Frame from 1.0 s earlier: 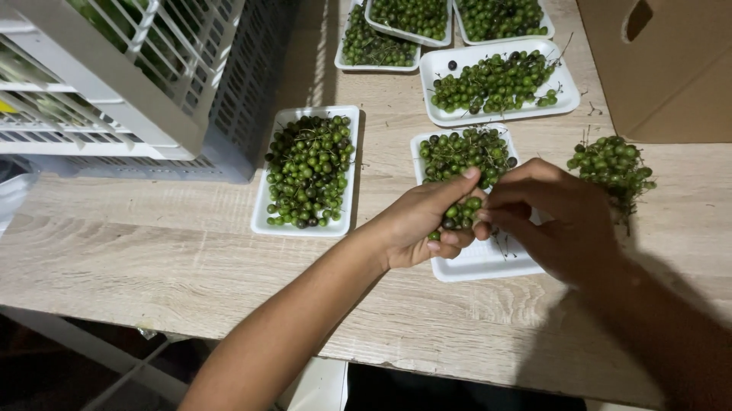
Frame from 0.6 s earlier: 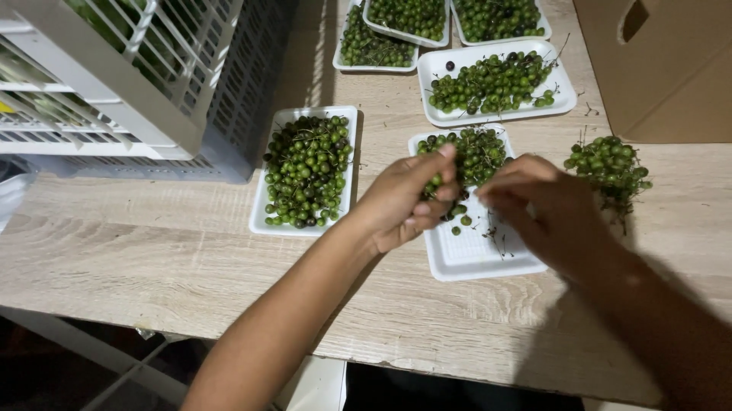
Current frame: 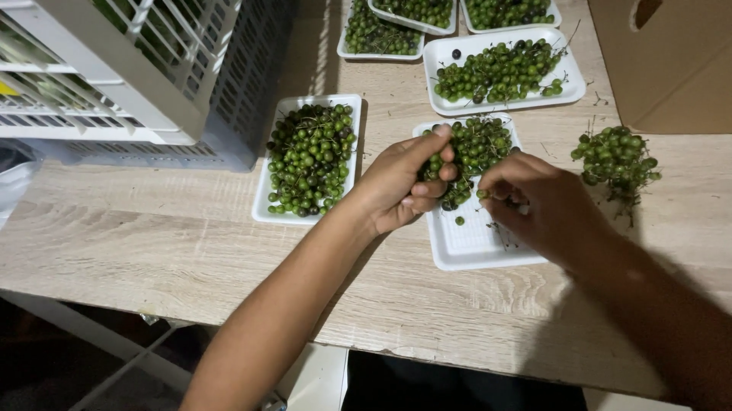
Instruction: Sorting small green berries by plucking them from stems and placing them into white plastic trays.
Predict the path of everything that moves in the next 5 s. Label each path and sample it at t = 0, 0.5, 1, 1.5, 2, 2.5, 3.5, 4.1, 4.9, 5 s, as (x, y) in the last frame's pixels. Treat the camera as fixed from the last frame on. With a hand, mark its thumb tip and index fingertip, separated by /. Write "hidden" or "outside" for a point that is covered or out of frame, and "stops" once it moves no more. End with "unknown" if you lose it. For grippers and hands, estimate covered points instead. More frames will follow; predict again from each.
handful of green berries: (432, 168) (448, 191) (458, 199) (425, 159) (431, 162) (431, 162) (457, 200) (440, 172) (431, 162) (432, 161)
left hand: (446, 132)/(448, 158) (467, 158)/(472, 185) (479, 167)/(483, 193) (433, 112)/(439, 150) (444, 130)/(454, 148) (444, 130)/(452, 148) (475, 163)/(489, 186) (454, 141)/(459, 158) (444, 132)/(451, 149) (445, 131)/(450, 148)
right hand: (490, 205)/(487, 195) (487, 192)/(482, 179) (486, 192)/(483, 187) (465, 227)/(470, 220) (484, 203)/(476, 194) (504, 184)/(490, 176) (500, 177)/(499, 180) (492, 190)/(472, 186) (465, 235)/(462, 209) (470, 228)/(471, 218)

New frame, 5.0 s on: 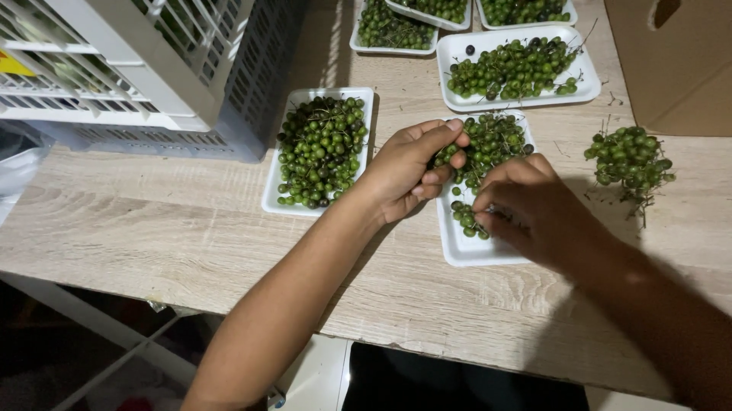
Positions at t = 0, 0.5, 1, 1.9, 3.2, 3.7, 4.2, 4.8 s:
handful of green berries: (445, 155) (445, 156) (445, 157) (462, 181) (439, 90) (508, 24) hidden hidden
small sprig with dark berries: hidden (497, 214) (497, 214) (501, 178) (615, 101) (645, 84) (647, 94) (643, 96)
left hand: (460, 125)/(464, 142) (460, 126)/(464, 144) (460, 128)/(464, 146) (479, 138)/(488, 175) (453, 56)/(454, 79) (532, 41)/(532, 21) (520, 8)/(539, 27) (535, 69)/(538, 69)
right hand: (480, 224)/(482, 214) (497, 194)/(481, 188) (512, 219)/(486, 192) (523, 184)/(519, 187) (633, 100)/(617, 95) (668, 89)/(652, 85) (670, 90)/(654, 84) (663, 92)/(649, 85)

